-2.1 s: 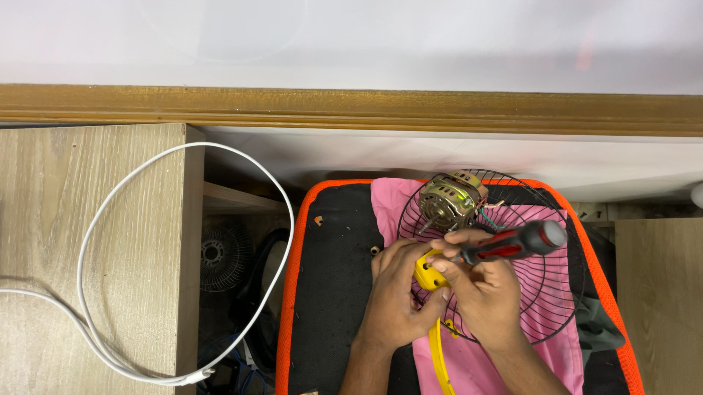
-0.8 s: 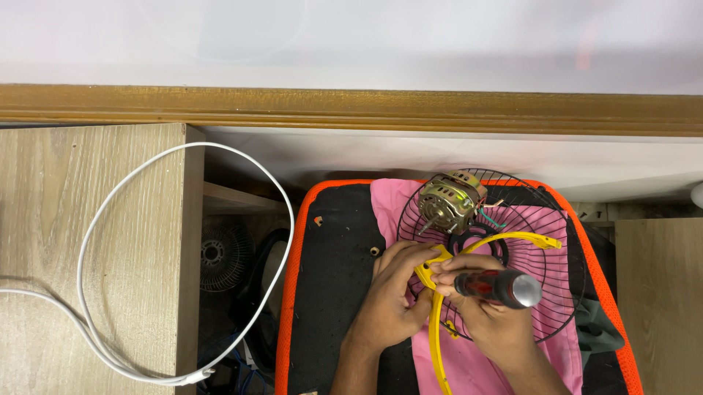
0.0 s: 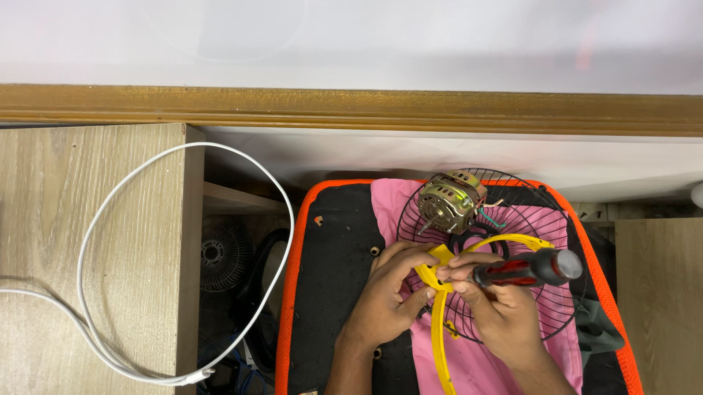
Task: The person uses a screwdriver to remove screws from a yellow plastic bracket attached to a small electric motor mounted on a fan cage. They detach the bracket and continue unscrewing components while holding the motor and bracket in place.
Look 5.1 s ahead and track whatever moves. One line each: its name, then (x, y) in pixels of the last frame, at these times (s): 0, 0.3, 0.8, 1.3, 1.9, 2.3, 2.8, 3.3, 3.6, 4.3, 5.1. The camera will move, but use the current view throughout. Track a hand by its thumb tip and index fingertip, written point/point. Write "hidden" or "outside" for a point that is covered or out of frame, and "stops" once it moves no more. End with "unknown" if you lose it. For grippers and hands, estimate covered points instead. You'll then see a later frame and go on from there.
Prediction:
red and black screwdriver: (514, 271) (508, 273) (505, 273) (522, 274) (516, 281) (576, 264) (552, 238) (526, 221) (510, 226) (512, 224) (523, 253)
curved yellow plastic bracket: (437, 270) (437, 270) (438, 269) (439, 268) (440, 267) (446, 268) (446, 268) (447, 270) (448, 273) (447, 274) (427, 303)
left hand: (434, 293)/(433, 260) (433, 293)/(431, 262) (437, 292)/(436, 261) (436, 292)/(435, 261) (436, 292)/(434, 261) (438, 292)/(434, 251) (439, 290)/(430, 246) (439, 292)/(430, 252) (446, 297)/(431, 253) (444, 296)/(434, 252) (425, 283)/(427, 263)
right hand: (459, 282)/(454, 273) (450, 283)/(460, 265) (456, 280)/(455, 262) (457, 285)/(448, 269) (454, 284)/(468, 262) (496, 272)/(501, 256) (497, 258)/(497, 230) (487, 247)/(488, 221) (479, 250)/(476, 243) (481, 256)/(479, 248) (491, 290)/(474, 279)

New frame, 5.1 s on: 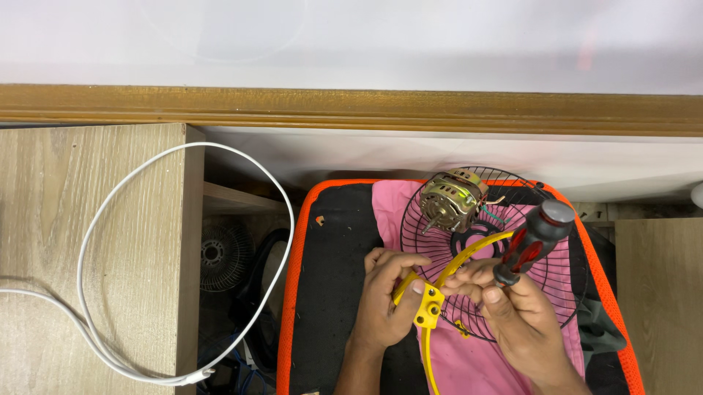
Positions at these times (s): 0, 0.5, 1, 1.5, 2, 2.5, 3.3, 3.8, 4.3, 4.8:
red and black screwdriver: (524, 252) (533, 271) (516, 311) (489, 323) (474, 337) (469, 333) (462, 333) (460, 331) (473, 335) (474, 327)
curved yellow plastic bracket: (427, 303) (420, 295) (422, 293) (425, 289) stops
left hand: (425, 283)/(428, 263) (414, 271)/(418, 272) (409, 264)/(423, 269) (412, 261)/(425, 270) (414, 259)/(427, 270) stops
right hand: (491, 289)/(474, 279) (464, 281)/(452, 274) (446, 306)/(435, 291) (436, 319)/(432, 310) (433, 323)/(427, 310) (426, 319)/(414, 314) (433, 327)/(421, 310) (421, 322)/(422, 311) (426, 319)/(427, 307) (436, 318)/(430, 309)

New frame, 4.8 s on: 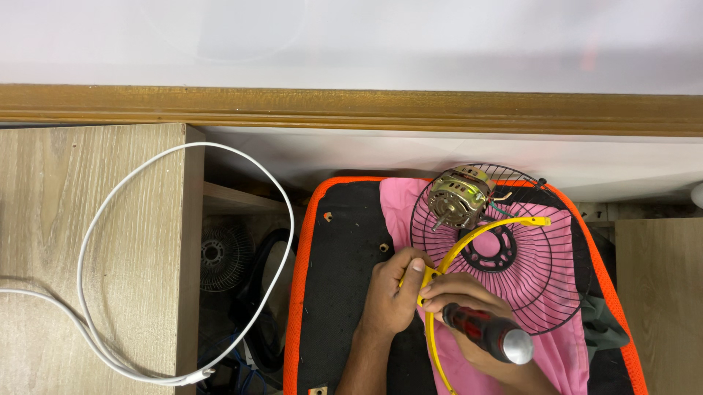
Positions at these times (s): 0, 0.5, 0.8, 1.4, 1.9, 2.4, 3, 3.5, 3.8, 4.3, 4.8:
red and black screwdriver: (476, 327) (469, 326) (465, 324) (478, 330) (471, 330) (475, 332) (527, 305) (519, 298) (509, 285) (514, 280) (484, 281)
right hand: (437, 317)/(432, 309) (434, 315)/(427, 307) (426, 316)/(430, 300) (433, 320)/(435, 310) (431, 319)/(427, 308) (437, 317)/(438, 299) (452, 291)/(460, 277) (452, 282)/(447, 270) (449, 279)/(453, 258) (454, 279)/(444, 254) (441, 280)/(460, 248)

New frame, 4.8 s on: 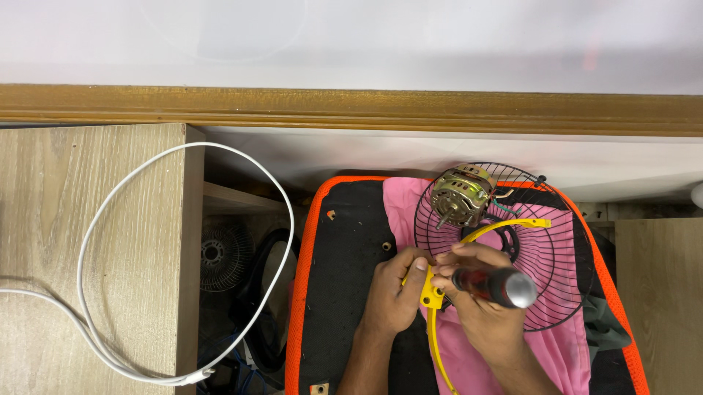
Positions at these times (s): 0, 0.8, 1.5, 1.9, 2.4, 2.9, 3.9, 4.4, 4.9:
red and black screwdriver: (483, 282) (496, 287) (513, 310) (607, 287) (607, 267) (520, 311) (584, 295) (533, 276) (535, 283)
curved yellow plastic bracket: (432, 287) (432, 285) (430, 283) (435, 285) (462, 273) (470, 290) (450, 319) (451, 303) (461, 315)
black wire fan cage with metal motor: (494, 245) (494, 245) (494, 245) (494, 245) (501, 259) (518, 295) (498, 308) (507, 291) (507, 291)
left hand: (423, 258)/(431, 267) (405, 254)/(435, 263) (407, 259)/(429, 253) (422, 273)/(422, 250) (444, 298)/(433, 261) (425, 307)/(417, 274) (428, 327)/(429, 288) (464, 335)/(436, 268) (469, 343)/(451, 287)
right hand: (440, 281)/(459, 249) (451, 282)/(461, 265) (445, 293)/(449, 283) (527, 294)/(525, 281) (551, 299)/(548, 287) (525, 358)/(510, 347) (539, 330)/(524, 318) (520, 315)/(503, 308) (526, 328)/(510, 315)

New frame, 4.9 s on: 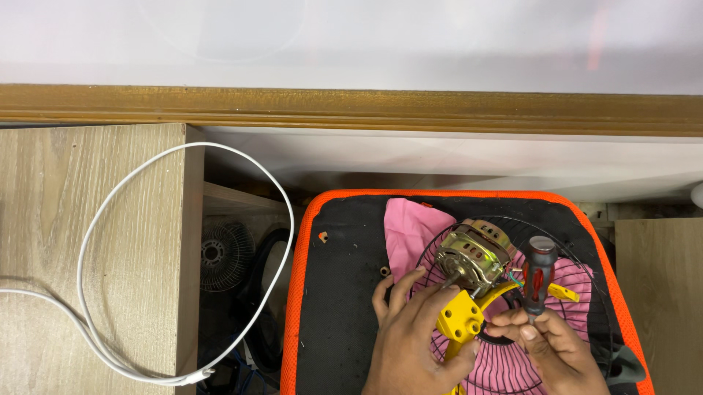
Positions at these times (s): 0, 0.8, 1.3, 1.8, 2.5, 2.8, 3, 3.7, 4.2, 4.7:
red and black screwdriver: (536, 285) (616, 326) (612, 323) (633, 318) (603, 290) (601, 288) (602, 294) (608, 299) (629, 307) (625, 307)
curved yellow plastic bracket: (461, 318) (481, 328) (492, 327) (477, 304) (393, 271) (390, 270) (398, 287) (397, 314) (449, 363) (443, 344)
left hand: (469, 347)/(451, 290) (487, 365)/(468, 299) (496, 360)/(488, 301) (478, 337)/(461, 285) (407, 280)/(378, 249) (418, 292)/(389, 258) (412, 300)/(387, 263) (412, 307)/(396, 297) (453, 369)/(455, 357) (437, 363)/(449, 323)
right hand: (527, 331)/(511, 318) (553, 341)/(541, 335) (539, 330)/(533, 320) (583, 320)/(576, 317) (534, 302)/(524, 298) (533, 306)/(523, 300) (535, 312)/(525, 304) (546, 325)/(535, 313) (574, 319)/(569, 319) (572, 321)/(567, 309)

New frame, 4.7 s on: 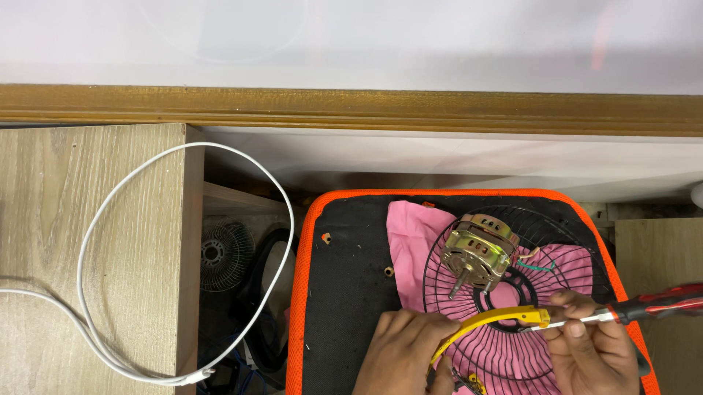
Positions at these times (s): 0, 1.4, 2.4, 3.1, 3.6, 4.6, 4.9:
red and black screwdriver: (628, 311) (616, 260) (591, 255) (585, 250) (585, 249) (595, 255) (597, 259)
curved yellow plastic bracket: (445, 347) (373, 370) (353, 359) stops
left hand: (438, 367)/(451, 326) (507, 298)/(491, 275) (476, 289)/(469, 271) stops
right hand: (575, 324)/(570, 312) (562, 273)/(557, 266) (533, 270)/(526, 264) (532, 265)/(525, 260) (530, 262)/(524, 257) (529, 267)/(517, 254) (531, 269)/(516, 252)

